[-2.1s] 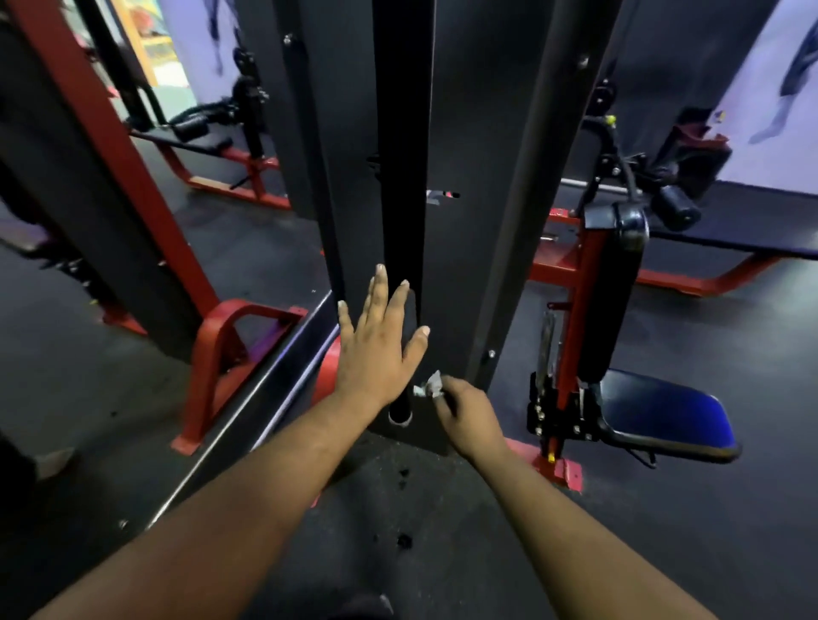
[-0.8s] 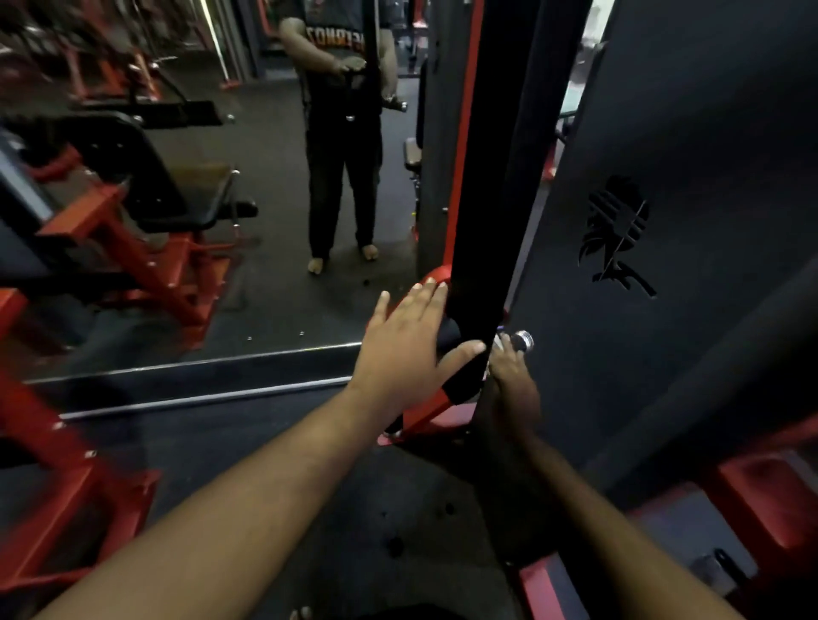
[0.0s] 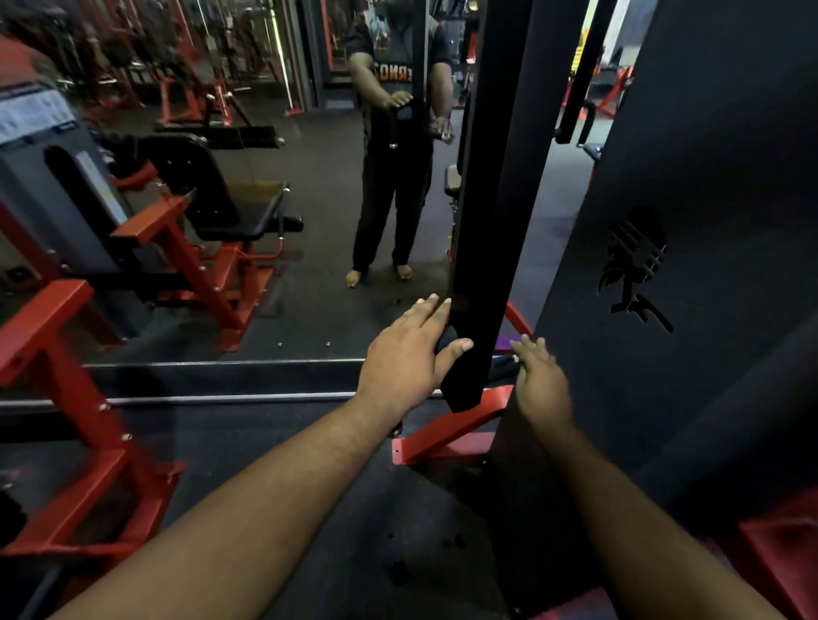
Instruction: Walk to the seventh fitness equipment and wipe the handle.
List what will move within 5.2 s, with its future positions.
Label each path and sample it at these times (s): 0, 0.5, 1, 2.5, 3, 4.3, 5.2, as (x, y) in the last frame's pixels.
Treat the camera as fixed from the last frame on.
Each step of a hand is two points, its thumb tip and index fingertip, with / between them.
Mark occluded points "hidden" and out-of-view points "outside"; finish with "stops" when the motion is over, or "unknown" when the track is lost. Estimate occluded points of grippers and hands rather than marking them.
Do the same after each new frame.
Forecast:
white cleaning wipe: (501, 359) (507, 349) (513, 340) (501, 384) (480, 390) (398, 416) (416, 449)
left hand: (465, 339)/(443, 298) (462, 334)/(440, 295) (462, 334)/(439, 295) (465, 335)/(441, 297) (455, 336)/(439, 299) (349, 371)/(367, 330) (388, 380)/(410, 329)
right hand: (531, 368)/(516, 340) (520, 363)/(503, 339) (515, 359)/(499, 342) (503, 387)/(491, 368) (505, 344)/(472, 353) (398, 458)/(384, 416) (416, 443)/(413, 441)

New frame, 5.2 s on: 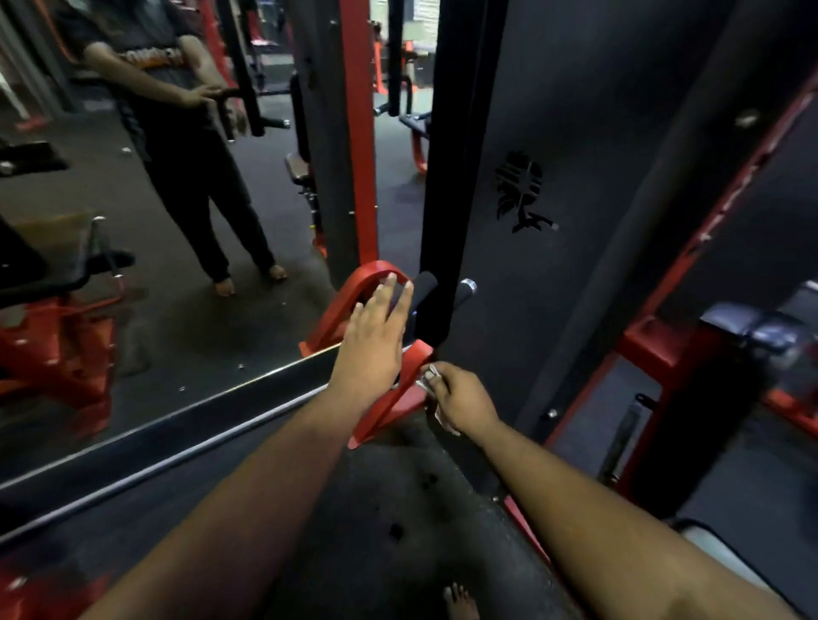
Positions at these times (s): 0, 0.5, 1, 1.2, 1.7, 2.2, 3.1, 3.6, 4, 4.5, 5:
white cleaning wipe: (429, 381) (574, 447) outside outside outside outside outside outside (791, 243) (687, 187) (674, 189)
left hand: (397, 332)/(403, 282) (524, 432)/(523, 373) outside outside outside outside outside outside/(787, 294) (751, 267)/(717, 248) (631, 223)/(613, 216) (629, 219)/(618, 225)
right hand: (429, 376)/(422, 378) (574, 429)/(566, 423) outside outside outside outside outside outside (786, 231)/(786, 229) (695, 187)/(675, 179) (682, 189)/(669, 181)

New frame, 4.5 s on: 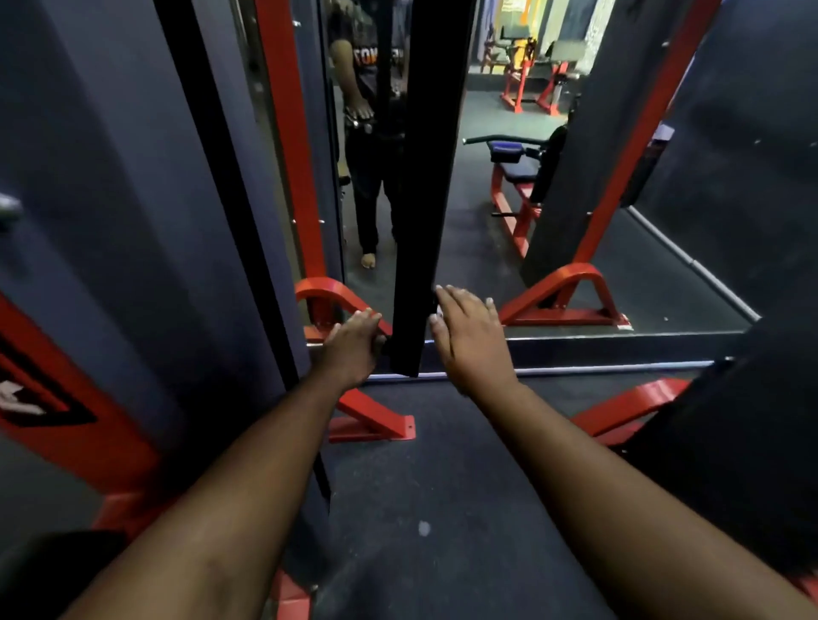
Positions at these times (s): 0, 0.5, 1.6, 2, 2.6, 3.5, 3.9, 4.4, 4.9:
white cleaning wipe: (440, 313) (436, 308) (465, 277) (455, 281) (463, 273) (465, 288) (447, 293) (461, 294) (472, 365)
left hand: (381, 337)/(377, 317) (390, 330)/(392, 333) (390, 320)/(392, 320) (392, 321)/(396, 321) (394, 322)/(394, 320) (388, 329)/(387, 333) stops
right hand: (435, 317)/(440, 294) (438, 313)/(441, 294) (478, 278)/(458, 286) (465, 285)/(454, 271) (471, 284)/(462, 266) (481, 291)/(479, 315) (459, 292)/(461, 311) (462, 287)/(458, 308) (474, 346)/(462, 354)

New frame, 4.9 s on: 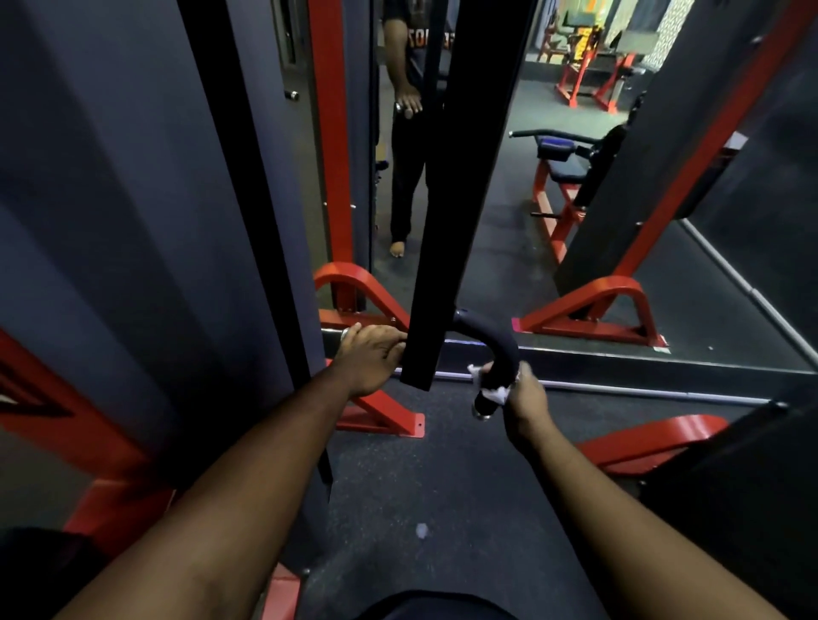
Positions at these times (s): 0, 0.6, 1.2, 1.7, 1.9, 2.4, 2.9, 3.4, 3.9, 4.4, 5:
white cleaning wipe: (491, 386) (481, 400) (483, 393) (486, 366) (478, 351) (458, 309) (477, 310) (497, 376) (482, 363) (479, 321) (487, 402)
right hand: (495, 365)/(481, 372) (486, 375)/(481, 391) (532, 361)/(481, 373) (528, 320)/(485, 359) (478, 293)/(468, 313) (458, 315)/(459, 290) (502, 325)/(482, 302) (498, 391)/(475, 375) (502, 384)/(477, 367) (481, 329)/(482, 300) (491, 402)/(493, 405)

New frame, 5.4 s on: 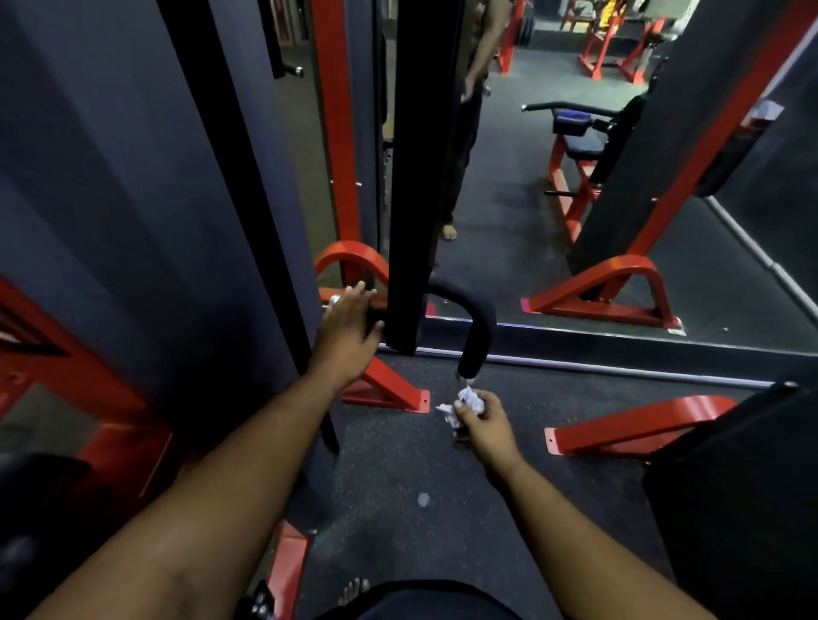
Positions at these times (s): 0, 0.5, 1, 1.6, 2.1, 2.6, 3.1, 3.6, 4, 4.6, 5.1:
white cleaning wipe: (463, 405) (380, 434) (340, 504) (359, 509) (374, 488) (369, 499) (365, 466) (341, 492) (355, 480) (349, 480) (346, 485)
left hand: (378, 324)/(371, 295) (376, 441)/(374, 449) (326, 510)/(314, 501) (336, 481)/(342, 501) (347, 472)/(357, 469) (341, 494)/(342, 457) (310, 445)/(322, 454) (327, 447)/(331, 461) (328, 439)/(331, 445) (335, 491)/(344, 469) (335, 478)/(346, 460)
right hand: (458, 405)/(465, 400) (375, 463)/(384, 413) (369, 475)/(359, 478) (354, 485)/(376, 489) (411, 454)/(409, 454) (406, 487)/(401, 455) (419, 439)/(413, 446) (391, 484)/(390, 419) (373, 463)/(366, 460) (372, 481)/(358, 465) (364, 484)/(358, 459)

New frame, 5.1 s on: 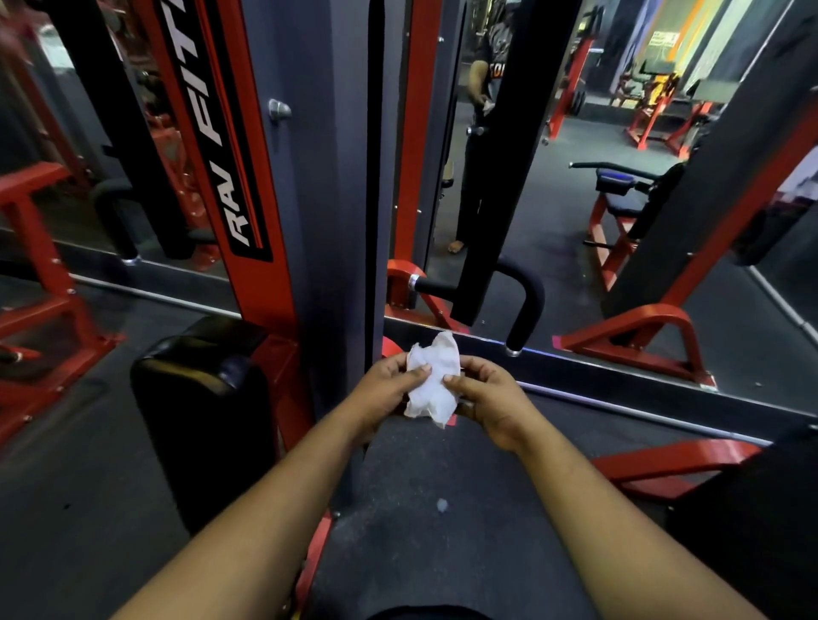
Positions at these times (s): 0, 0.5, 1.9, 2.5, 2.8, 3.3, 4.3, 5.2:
white cleaning wipe: (433, 378) (428, 356) (426, 267) (424, 285) (457, 284) (448, 264) (439, 324) (430, 291)
left hand: (429, 367)/(434, 363) (396, 332)/(419, 336) (404, 300)/(412, 272) (400, 298)/(416, 281) (400, 297)/(416, 281) (400, 302)/(414, 285) (403, 300)/(415, 284) (414, 287)/(426, 265)
right hand: (447, 378)/(441, 365) (463, 360)/(438, 350) (439, 271)/(433, 248) (434, 288)/(430, 273) (432, 300)/(437, 293) (433, 274)/(428, 259) (445, 324)/(439, 315) (432, 292)/(429, 285)

